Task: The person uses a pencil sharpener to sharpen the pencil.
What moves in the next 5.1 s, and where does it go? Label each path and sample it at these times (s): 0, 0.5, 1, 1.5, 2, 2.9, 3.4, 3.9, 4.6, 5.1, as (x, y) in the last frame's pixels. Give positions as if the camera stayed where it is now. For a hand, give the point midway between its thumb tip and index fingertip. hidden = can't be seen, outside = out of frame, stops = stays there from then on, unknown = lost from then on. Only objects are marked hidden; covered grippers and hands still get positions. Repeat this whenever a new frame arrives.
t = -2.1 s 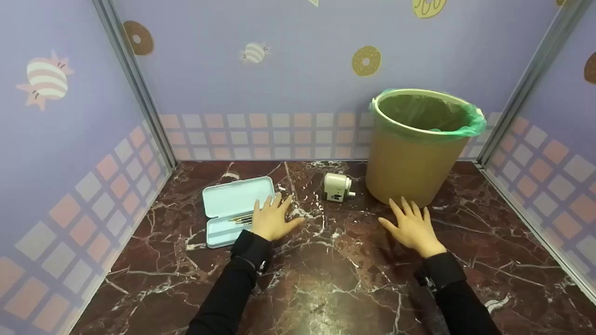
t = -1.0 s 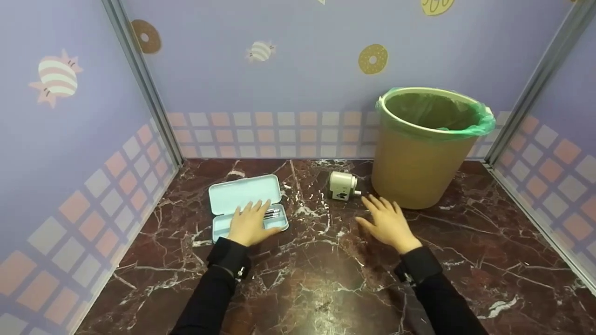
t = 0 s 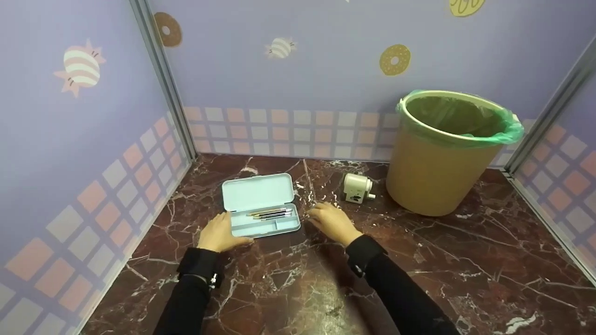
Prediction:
dark blue pencil: (274, 215) (274, 215) (274, 215) (272, 215) (271, 215) (270, 215) (274, 212) (284, 205) (328, 194) (353, 203)
right hand: (305, 215) (291, 209) (287, 211) (286, 207) (286, 207) (284, 206) (288, 203) (297, 206) (331, 203) (351, 215)

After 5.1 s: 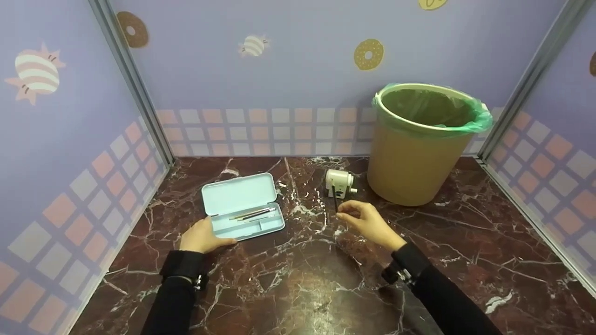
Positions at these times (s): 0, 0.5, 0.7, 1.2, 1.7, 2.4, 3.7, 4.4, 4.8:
dark blue pencil: (335, 199) (342, 202) (343, 202) (340, 205) (336, 205) (337, 207) (334, 222) (326, 225) (326, 228)
left hand: (222, 228) (240, 212) (271, 207) (324, 202) (332, 205) (332, 208) (317, 219) (310, 222) (309, 224)
right hand: (334, 211) (340, 214) (341, 214) (338, 217) (335, 218) (334, 219) (338, 221) stops

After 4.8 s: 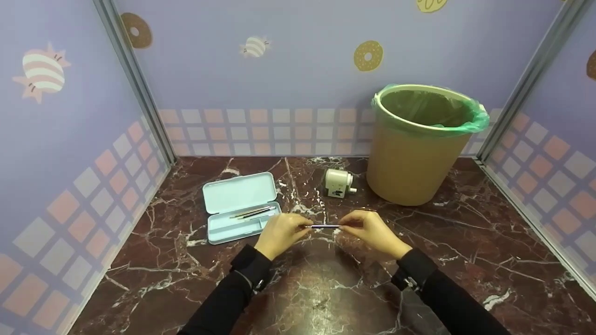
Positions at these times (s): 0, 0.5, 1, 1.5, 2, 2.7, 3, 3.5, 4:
white hand-crank pencil sharpener: (338, 183) (338, 183) (337, 182) (337, 181) (340, 187) (358, 213) (364, 224) (362, 235) (360, 236)
right hand: (337, 223) (351, 195) (345, 176) (339, 174) (341, 180) (360, 206) (366, 217) (365, 229) (363, 229)

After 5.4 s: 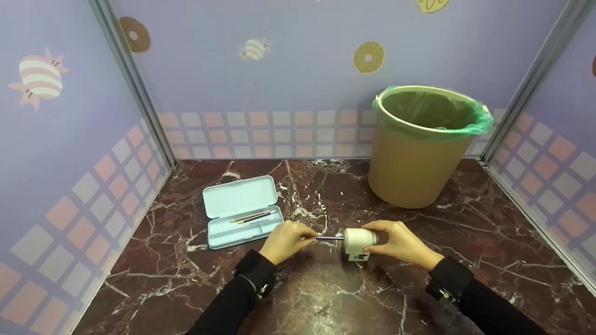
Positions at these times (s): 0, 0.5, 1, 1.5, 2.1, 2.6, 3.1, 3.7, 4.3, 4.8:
left hand: (313, 234) (316, 235) (323, 235) (324, 235) (341, 240) (339, 248) stops
right hand: (359, 236) (359, 236) (358, 236) (359, 236) (352, 237) (348, 237) (356, 238) (362, 245) (361, 251) (362, 257)

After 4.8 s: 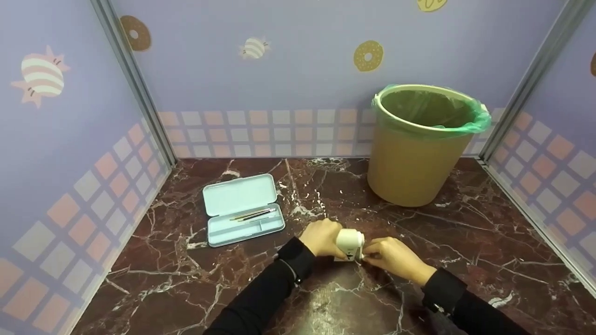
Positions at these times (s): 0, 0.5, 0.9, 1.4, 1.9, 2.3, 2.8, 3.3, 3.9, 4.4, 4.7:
right hand: (361, 255) (363, 257) (368, 246) (368, 235) (365, 225) (363, 219) (361, 219) (359, 223) (360, 234) (361, 247) (361, 254)

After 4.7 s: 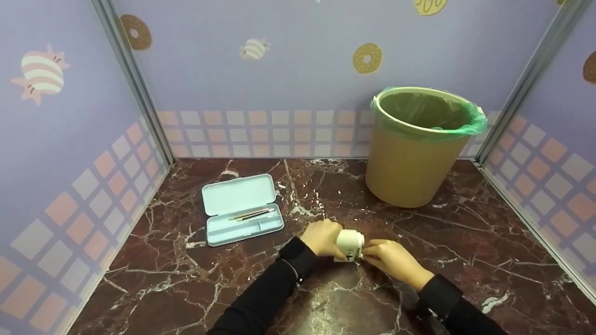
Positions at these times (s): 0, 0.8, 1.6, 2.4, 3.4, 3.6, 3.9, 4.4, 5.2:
right hand: (359, 254) (363, 259) (365, 256) (368, 238) (364, 221) (364, 221) (363, 224) (363, 230) (362, 245)

